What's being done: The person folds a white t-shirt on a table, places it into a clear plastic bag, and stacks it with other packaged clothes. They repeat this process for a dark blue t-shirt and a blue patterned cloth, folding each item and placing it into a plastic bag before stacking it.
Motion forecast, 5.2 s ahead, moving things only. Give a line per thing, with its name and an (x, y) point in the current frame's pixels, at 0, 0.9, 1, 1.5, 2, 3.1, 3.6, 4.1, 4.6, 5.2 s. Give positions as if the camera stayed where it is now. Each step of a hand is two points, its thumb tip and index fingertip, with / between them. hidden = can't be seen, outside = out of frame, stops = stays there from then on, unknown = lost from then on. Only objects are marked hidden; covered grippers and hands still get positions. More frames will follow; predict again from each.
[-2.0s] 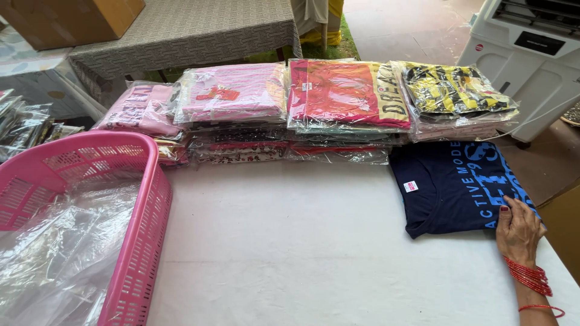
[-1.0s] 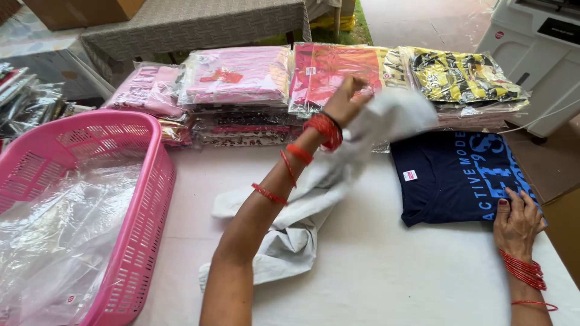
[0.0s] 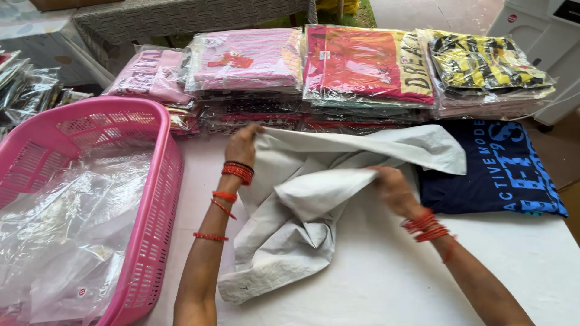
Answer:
white cloth: (313, 195) (307, 211) (313, 210) (339, 154) (308, 97) (310, 91) (323, 223) (315, 237) (318, 232) (334, 225)
left hand: (251, 135)/(260, 130) (244, 159)/(243, 157) (295, 217)/(296, 201) (233, 189)/(235, 184) (71, 16)/outside (113, 8)/outside (237, 309)/(246, 284) (232, 172)/(230, 168) (226, 177)/(233, 160) (211, 163)/(208, 155)
right hand: (377, 183)/(369, 171) (465, 170)/(462, 164) (458, 161)/(453, 159) (475, 74)/(461, 87) outside (544, 11)/outside (476, 277)/(459, 268) (421, 185)/(413, 174) (384, 182)/(383, 163) (437, 130)/(448, 119)

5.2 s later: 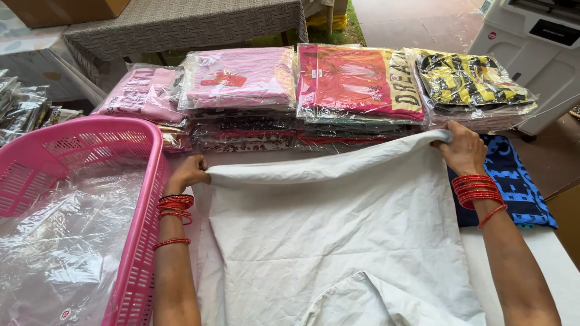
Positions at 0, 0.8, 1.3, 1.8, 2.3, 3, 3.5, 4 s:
white cloth: (335, 240) (334, 223) (336, 241) (331, 259) (339, 260) (325, 260) (344, 251) (338, 250)
left hand: (208, 178)/(204, 170) (199, 141)/(201, 136) (192, 180)/(195, 180) (188, 247)/(187, 250) (352, 273)/(363, 267) (426, 214)/(431, 212) (429, 190)/(434, 187) (442, 192)/(451, 186)
right hand: (435, 142)/(445, 131) (442, 125)/(442, 122) (460, 171)/(461, 166) (476, 258)/(464, 250) outside/(406, 320) (417, 323)/(408, 303) (466, 262)/(462, 249) (456, 196)/(464, 186)

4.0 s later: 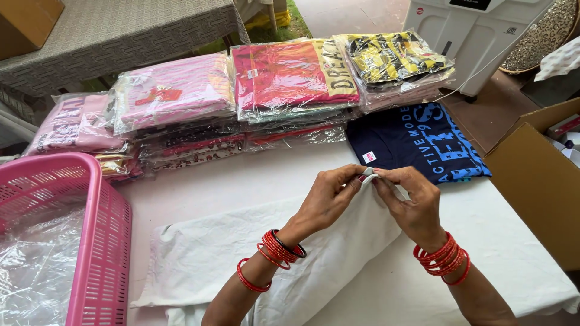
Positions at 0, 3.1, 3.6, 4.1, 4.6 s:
white cloth: (276, 254) (335, 189) (302, 172) (294, 173) (317, 238)
left hand: (362, 179)/(370, 172) (167, 221)/(160, 209) (130, 166)/(126, 151) (129, 252)/(133, 243) outside

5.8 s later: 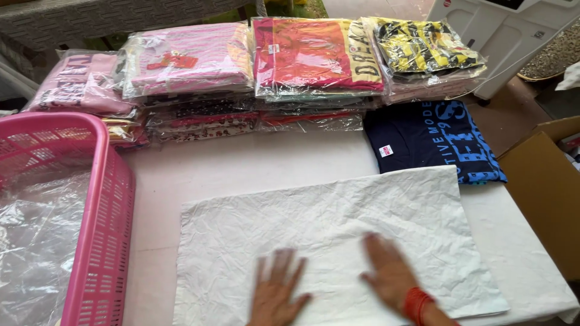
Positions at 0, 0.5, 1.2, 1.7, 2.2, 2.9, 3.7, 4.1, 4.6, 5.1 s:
white cloth: (331, 249) (331, 249) (331, 249) (331, 249) (327, 260) (257, 268) (248, 273) (248, 275) (248, 275) (259, 274)
left hand: (309, 298)/(299, 259) (213, 272)/(186, 247) (194, 201)/(181, 187) (203, 203)/(178, 191) (305, 203)/(307, 194) (138, 260)/(160, 242) (184, 223)/(188, 208) (186, 229)/(181, 210) (310, 204)/(309, 181) (321, 197)/(317, 190)
right hand: (363, 277)/(366, 240) (408, 243)/(430, 215) (428, 188)/(450, 164) (459, 247)/(484, 239) (473, 273)/(495, 273) (194, 321)/(194, 281) outside outside/(214, 321) outside outside/(328, 322)

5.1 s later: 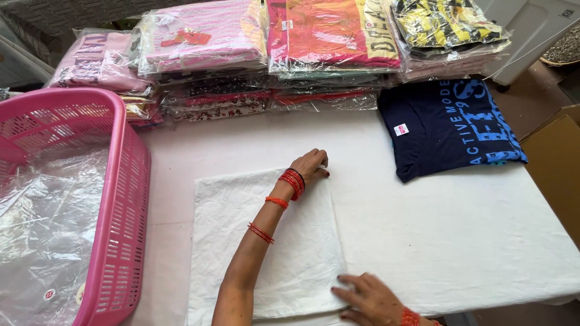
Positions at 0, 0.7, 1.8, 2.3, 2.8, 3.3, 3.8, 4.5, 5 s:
white cloth: (267, 243) (313, 203) (312, 207) (312, 207) (312, 207) (312, 207) (312, 207) (312, 207) (315, 212)
left hand: (329, 173)/(324, 165) (363, 119)/(358, 116) (251, 151)/(238, 135) (275, 240)/(269, 212) (331, 229)/(314, 195) (266, 178)/(248, 158) (254, 151)/(247, 135) (274, 157)/(257, 137) (304, 157)/(300, 146)
right hand: (340, 315)/(333, 289) (393, 260)/(380, 248) (344, 149)/(360, 125) (363, 249)/(363, 215) (311, 241)/(302, 209) (320, 162)/(325, 135) (289, 157)/(294, 132) (364, 229)/(371, 200) (376, 230)/(392, 212)

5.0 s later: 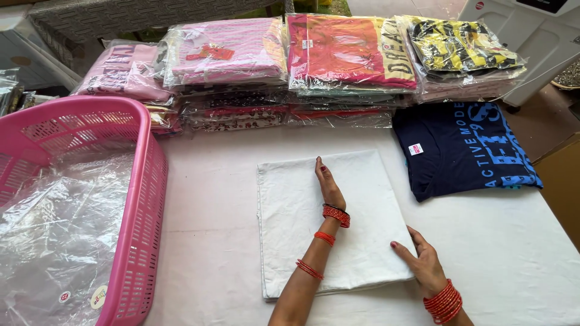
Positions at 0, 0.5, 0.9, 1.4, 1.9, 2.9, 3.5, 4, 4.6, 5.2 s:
white cloth: (331, 224) (303, 222) (293, 225) (294, 224) (287, 223) (287, 223) (291, 228) (287, 227) (289, 225) (324, 221)
left hand: (322, 169)/(317, 157) (245, 174)/(257, 161) (253, 170)/(245, 167) (260, 169)/(253, 162) (283, 213)/(265, 192) (299, 285)/(292, 275) (266, 299)/(267, 290) (263, 294)/(260, 290) (277, 268)/(253, 245) (324, 297)/(324, 271)
right hand: (392, 245)/(407, 228) (316, 228)/(321, 195) (272, 263)/(264, 230) (263, 276)/(249, 243) (289, 209)/(285, 182) (278, 284)/(251, 272) (265, 193)/(256, 171) (264, 158)/(265, 137) (315, 272)/(315, 243) (372, 233)/(371, 204)

